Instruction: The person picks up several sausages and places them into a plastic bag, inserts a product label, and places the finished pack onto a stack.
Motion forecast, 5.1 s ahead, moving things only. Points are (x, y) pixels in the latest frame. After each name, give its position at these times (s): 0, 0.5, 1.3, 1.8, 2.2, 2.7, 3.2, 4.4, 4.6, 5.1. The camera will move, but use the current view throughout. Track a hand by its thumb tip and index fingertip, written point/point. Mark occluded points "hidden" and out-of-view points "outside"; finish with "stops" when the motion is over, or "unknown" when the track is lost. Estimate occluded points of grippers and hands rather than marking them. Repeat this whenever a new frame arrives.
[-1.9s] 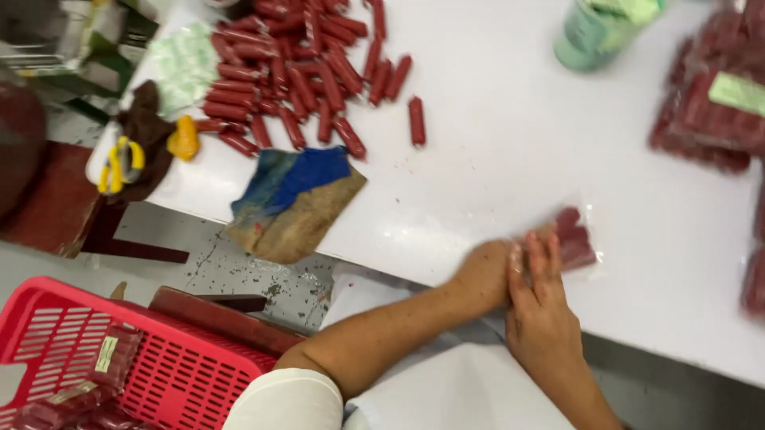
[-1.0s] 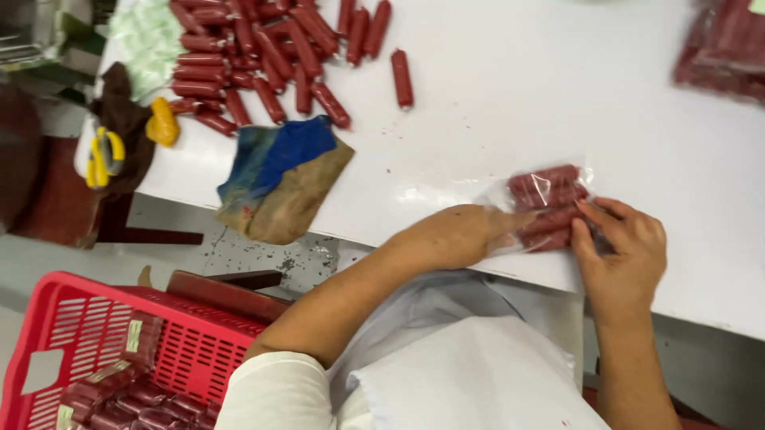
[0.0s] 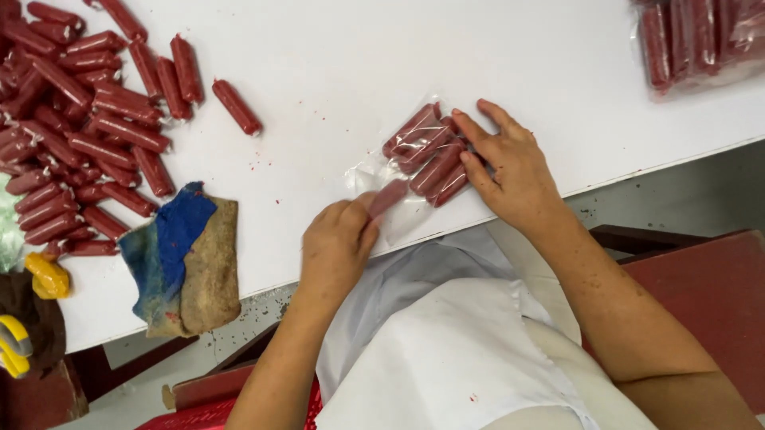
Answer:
clear plastic sausage bag: (416, 165) (432, 150) (445, 134) (441, 134) (442, 146) (452, 146) (451, 141) (449, 179) (444, 186) (446, 173)
red sausage: (386, 198) (416, 167) hidden hidden hidden hidden hidden hidden hidden hidden
left hand: (379, 221)/(371, 206) (393, 187)/(396, 177) (416, 209)/(422, 178) (445, 193)/(440, 198) (163, 265)/(121, 237) (447, 220)/(404, 167) (431, 240)/(417, 247) (419, 183)/(422, 154) (376, 225)/(321, 181) (327, 208)/(257, 169)
right hand: (465, 155)/(457, 117) (496, 74)/(469, 43) (463, 99)/(431, 86) (461, 102)/(423, 88) (466, 156)/(444, 100) (451, 202)/(433, 183) (420, 182)/(412, 167) (462, 162)/(437, 149) (442, 144)/(420, 128) (481, 165)/(476, 118)

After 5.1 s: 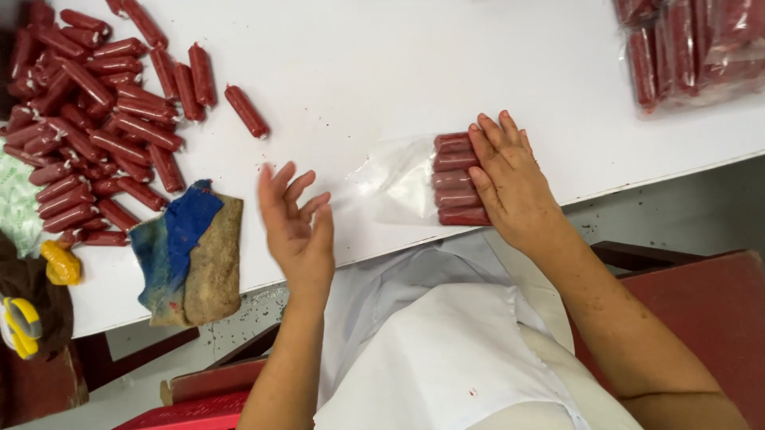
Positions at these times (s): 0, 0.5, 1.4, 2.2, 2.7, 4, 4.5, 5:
clear plastic sausage bag: (440, 180) (440, 179) (438, 174) (438, 174) (457, 177) (464, 174) (437, 184) (444, 207)
light green product label: hidden hidden outside (380, 176) (420, 183) (476, 169) hidden hidden
left hand: (325, 208)/(260, 168) (292, 134)/(288, 134) (200, 235)/(183, 222) (383, 181)/(371, 178) (406, 178)/(409, 174) (408, 195)/(420, 206) (380, 256)/(378, 245) (396, 237)/(391, 228)
right hand: (473, 173)/(470, 129) (442, 224)/(462, 136) outside (409, 194)/(409, 168) (468, 240)/(468, 130) (477, 138)/(462, 102) (462, 126)/(468, 122) (489, 187)/(511, 159)

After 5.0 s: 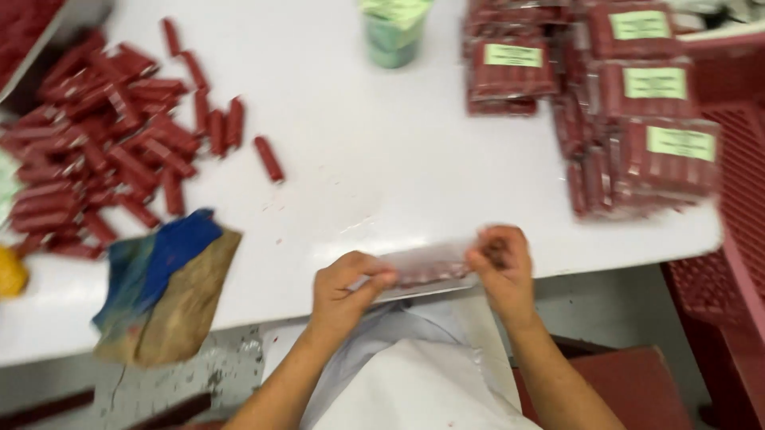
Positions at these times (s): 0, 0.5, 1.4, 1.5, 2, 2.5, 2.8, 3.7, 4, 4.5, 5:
clear plastic sausage bag: (428, 268) (426, 259) (513, 58) (516, 58) (512, 58) (508, 57) stops
clear plastic sausage bag: hidden hidden hidden hidden hidden hidden hidden (463, 214) (468, 216) (468, 208) (479, 207)
red sausage: (269, 159) (269, 159) (269, 159) (269, 159) (269, 159) (269, 159) (269, 159) (269, 159) (289, 151) (358, 204) (358, 204)
red sausage: (235, 122) (235, 122) (235, 122) (235, 122) (235, 122) (235, 122) (235, 122) (235, 122) (235, 122) (282, 155) (332, 190)
left hand: (398, 280)/(394, 272) (418, 272)/(435, 245) (505, 41)/(477, 68) (507, 32)/(481, 74) (77, 253)/(90, 257) (2, 229)/(4, 228) (31, 242)/(54, 233) (360, 172)/(334, 153) (287, 162)/(281, 132) (258, 124)/(230, 100) (332, 180)/(329, 158)
right hand: (471, 253)/(489, 234) (442, 290)/(443, 227) (502, 219)/(510, 188) (503, 219)/(511, 191) (491, 228)/(490, 202) (481, 236)/(471, 226) (444, 245)/(449, 210) (461, 208)/(528, 160) (465, 267)/(458, 248) (458, 258)/(452, 252) (475, 251)/(449, 254)

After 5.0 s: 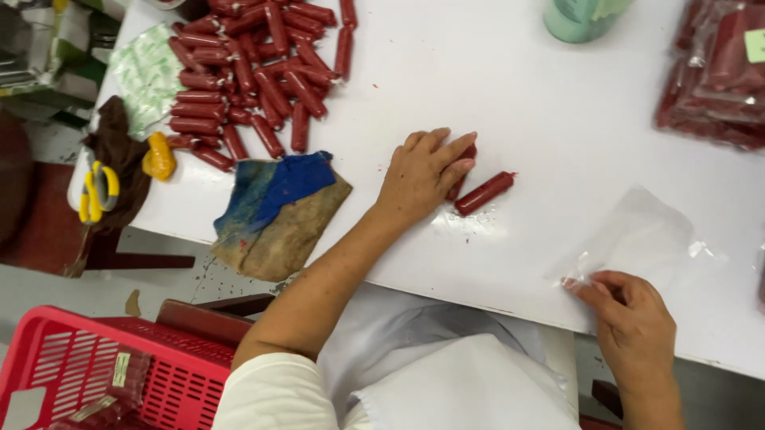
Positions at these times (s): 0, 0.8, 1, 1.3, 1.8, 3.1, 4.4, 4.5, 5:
clear plastic sausage bag: (633, 245) (630, 246) (633, 242) (632, 242) (638, 244) (585, 257) (533, 248) stops
red sausage: (484, 193) (484, 193) (484, 193) (484, 193) (514, 287) (599, 276) (558, 277) stops
red sausage: (460, 171) (464, 178) (464, 178) (464, 178) (516, 271) hidden hidden hidden hidden
red sausage: (356, 77) (356, 77) (408, 153) (398, 124) (398, 124) (398, 124) (398, 124) (407, 118) (413, 254)
red sausage: (299, 127) (413, 153) (444, 160) (447, 139) (511, 252) hidden hidden hidden hidden
left hand: (469, 163)/(472, 136) (370, 136)/(387, 94) (431, 184)/(459, 162) (453, 172)/(468, 130) (498, 292)/(532, 244) (537, 308)/(568, 231) (435, 250)/(468, 245) (408, 148)/(413, 140) (406, 254)/(403, 238)
right hand: (605, 291)/(572, 284) (577, 292)/(567, 270) (580, 290)/(569, 269) (581, 291)/(566, 272) (597, 308)/(591, 248) (515, 300)/(509, 260) (576, 245)/(582, 226) (578, 245)/(582, 227) (574, 246)/(591, 217)

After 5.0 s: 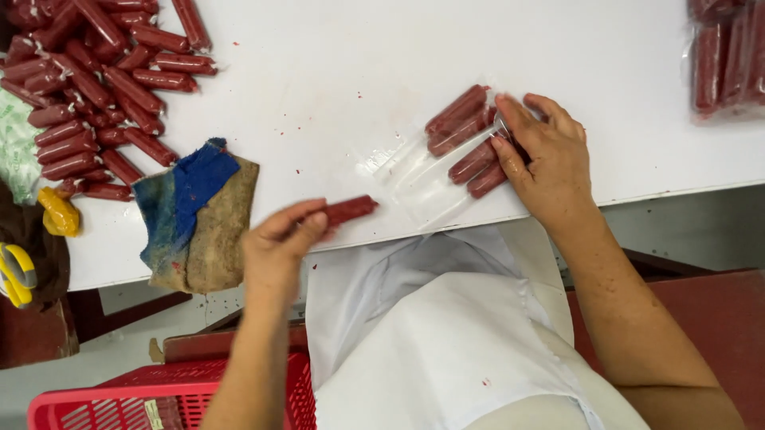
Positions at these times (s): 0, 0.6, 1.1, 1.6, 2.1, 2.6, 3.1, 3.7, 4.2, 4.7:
clear plastic sausage bag: (452, 155) (470, 119) (479, 118) (452, 131) (454, 145) (464, 141) (509, 159) (467, 138) stops
left hand: (328, 217)/(321, 201) (462, 151)/(481, 111) (407, 154)/(391, 129) (441, 210)/(427, 216) (409, 201)/(401, 206) (479, 182)/(452, 134) (432, 153)/(436, 149) outside outside outside
right hand: (493, 140)/(499, 102) (492, 110)/(478, 58) (398, 214)/(386, 146) (431, 159)/(435, 136) (469, 191)/(439, 149) (496, 211)/(489, 203) (507, 91)/(489, 82) (510, 128)/(520, 77) (555, 91)/(582, 35) (534, 82)/(520, 68)

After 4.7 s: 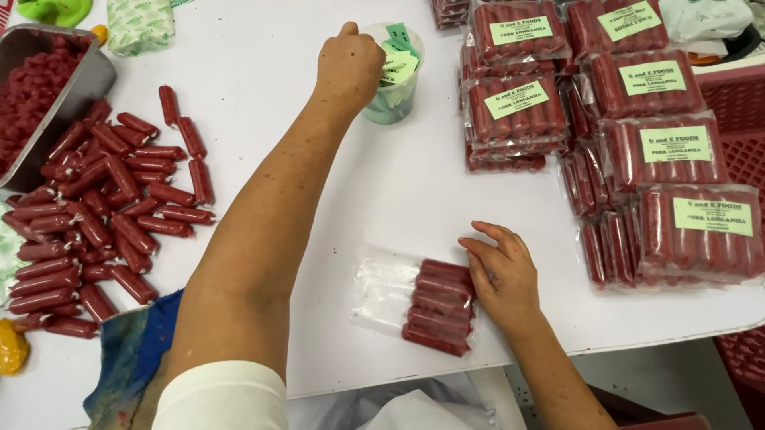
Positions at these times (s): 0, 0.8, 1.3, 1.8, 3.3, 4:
clear plastic sausage bag: (421, 302) (427, 305) (429, 290) (434, 293) (454, 335) (470, 293)
light green product label: (396, 64) (396, 251) (415, 282) (445, 287) hidden hidden
left hand: (346, 74)/(360, 82) (382, 253)/(381, 249) (393, 289)/(401, 284) (377, 279)/(388, 290) (409, 344)/(410, 336) (451, 315)/(450, 281)
right hand: (474, 252)/(462, 242) (434, 333)/(494, 247) (450, 352)/(462, 245) (460, 271)/(448, 240) (499, 335)/(505, 331) (490, 301)/(538, 243)

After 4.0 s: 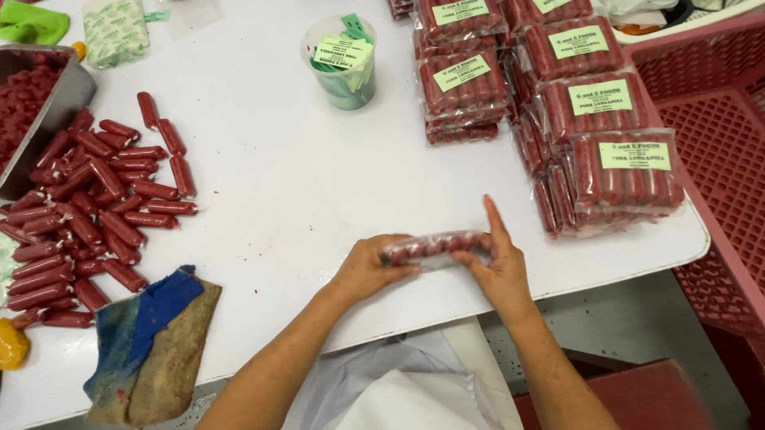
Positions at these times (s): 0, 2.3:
left hand: (420, 273)/(417, 242) outside
right hand: (454, 255)/(491, 197) (455, 261)/(461, 235)

